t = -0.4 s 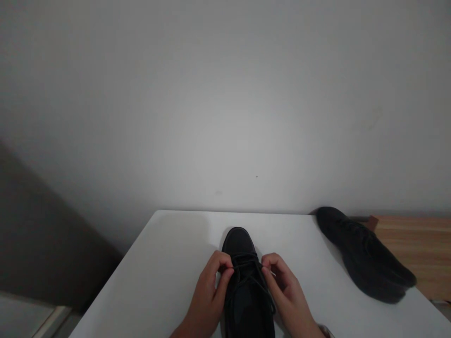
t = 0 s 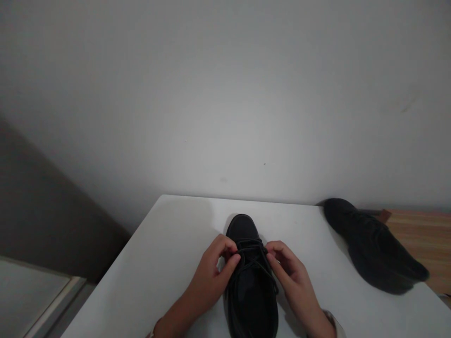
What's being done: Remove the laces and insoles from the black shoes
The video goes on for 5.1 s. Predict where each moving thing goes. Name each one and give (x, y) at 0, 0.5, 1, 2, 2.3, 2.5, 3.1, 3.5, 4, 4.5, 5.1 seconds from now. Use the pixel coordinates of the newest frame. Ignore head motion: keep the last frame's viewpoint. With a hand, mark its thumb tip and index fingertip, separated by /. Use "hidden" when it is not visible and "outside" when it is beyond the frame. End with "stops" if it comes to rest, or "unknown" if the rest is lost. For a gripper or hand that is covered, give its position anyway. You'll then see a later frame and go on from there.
left hand: (237, 255)/(237, 258) (237, 255)/(237, 257) (235, 253)/(237, 254) (234, 251)/(234, 255) (235, 253)/(235, 258) (232, 249)/(231, 254) (230, 247)/(228, 255) (235, 249)/(231, 258) (235, 249)/(232, 256) (233, 248)/(231, 256) (225, 244)/(224, 250)
right hand: (267, 254)/(265, 254) (267, 254)/(265, 253) (270, 254)/(267, 254) (270, 252)/(268, 253) (267, 253)/(266, 255) (271, 251)/(270, 255) (273, 250)/(272, 251) (268, 252)/(266, 252) (269, 252)/(269, 254) (269, 251)/(269, 253) (275, 248)/(273, 249)

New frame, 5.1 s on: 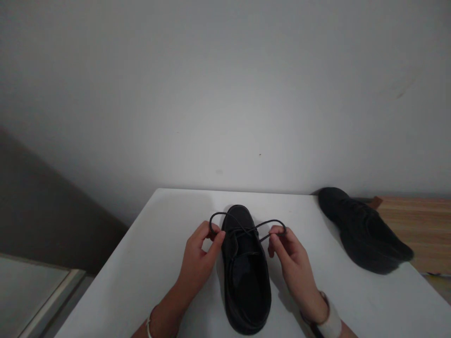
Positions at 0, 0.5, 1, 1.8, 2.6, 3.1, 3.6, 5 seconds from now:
black shoelace: (247, 232) (247, 236) (245, 248) (247, 243) (246, 242) (246, 240) (246, 239) (246, 225)
left hand: (222, 232)/(221, 238) (201, 232)/(211, 253) (220, 230)/(220, 244) (229, 239)/(231, 241) (231, 237)/(232, 240) (227, 234)/(228, 238) (230, 237)/(229, 241) (210, 222)/(211, 227)
right hand: (271, 234)/(269, 235) (291, 232)/(283, 239) (275, 233)/(268, 242) (260, 234)/(258, 238) (263, 236)/(262, 238) (268, 233)/(267, 234) (262, 236)/(261, 238) (285, 227)/(282, 229)

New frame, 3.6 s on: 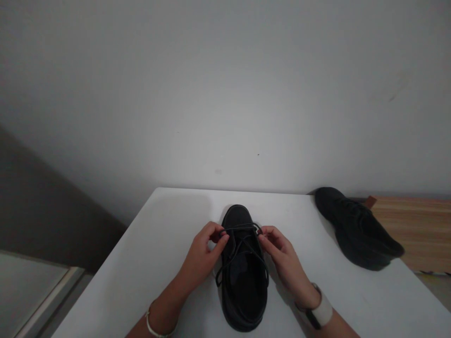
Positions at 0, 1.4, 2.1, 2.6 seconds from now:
black shoelace: (243, 237) (243, 223) (249, 234) (247, 245)
left hand: (228, 235)/(227, 239) (209, 221)/(209, 225) (196, 230)/(213, 249) (225, 233)/(229, 225)
right hand: (259, 234)/(258, 236) (281, 226)/(279, 228) (289, 228)/(282, 236) (267, 231)/(263, 222)

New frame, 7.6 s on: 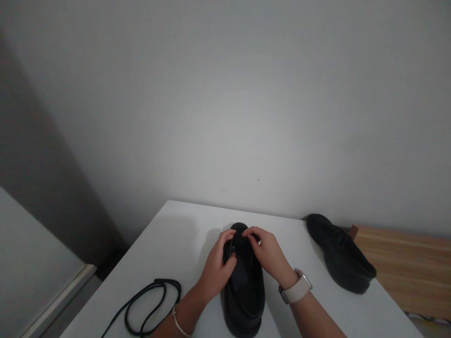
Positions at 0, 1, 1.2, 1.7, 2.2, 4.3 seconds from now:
black shoe: (243, 279) (242, 266) (243, 266) (243, 267) (243, 267) (241, 282)
left hand: (232, 256)/(237, 234) (235, 251)/(238, 242) (234, 250)/(239, 242) (234, 250)/(238, 243) (235, 250)/(239, 243) (234, 251)/(239, 246)
right hand: (250, 234)/(241, 236) (248, 296)/(242, 292) (248, 293)/(242, 291) (248, 299)/(242, 295) (242, 285)/(236, 284) outside/(116, 335)

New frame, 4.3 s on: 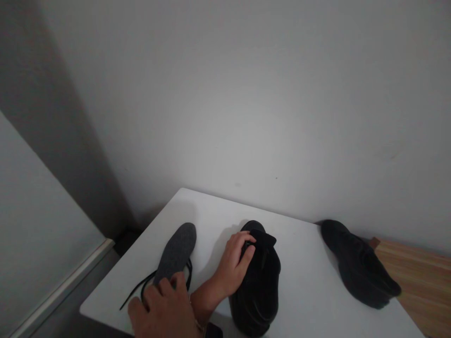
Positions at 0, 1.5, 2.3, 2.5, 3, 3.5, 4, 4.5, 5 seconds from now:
black shoe: (256, 279) (193, 217) (189, 215) stops
gray insole: (175, 261) (155, 236) stops
black shoe: (359, 265) (359, 265) (360, 278) (351, 291) (304, 272) (266, 257) (267, 245) stops
black shoelace: (356, 244) (356, 244) (356, 244) (356, 244) (356, 244) (254, 248) (254, 242) (252, 244) (254, 247)
left hand: (251, 247)/(256, 243) (190, 197)/(192, 199) (187, 194)/(184, 191) (191, 192)/(182, 178) (252, 266)/(257, 262) (251, 252)/(258, 255) (247, 250)/(258, 243) (250, 243)/(256, 243) (253, 245)/(257, 247)

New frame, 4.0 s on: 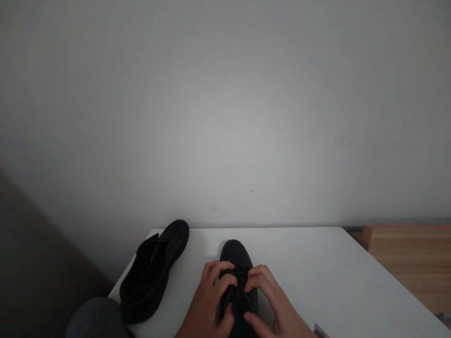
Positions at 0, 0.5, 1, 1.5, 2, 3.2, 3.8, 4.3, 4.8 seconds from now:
black shoelace: (240, 280) (235, 281) (242, 288) (244, 290) (247, 289) (244, 293) (244, 289) (242, 287) (241, 284)
left hand: (228, 304)/(238, 290) (230, 293)/(236, 291) (234, 295)/(238, 298) (234, 295)/(239, 296) (231, 297)/(238, 298) (228, 298)/(233, 298) (222, 291)/(228, 291) (182, 288)/(214, 293) (220, 277)/(222, 282)
right hand: (248, 310)/(245, 295) (249, 308)/(242, 290) (250, 299)/(245, 299) (258, 300)/(256, 308) (272, 298)/(262, 302) (251, 304)/(246, 301) (268, 291)/(262, 299) (287, 285)/(269, 295) (249, 286)/(248, 289)

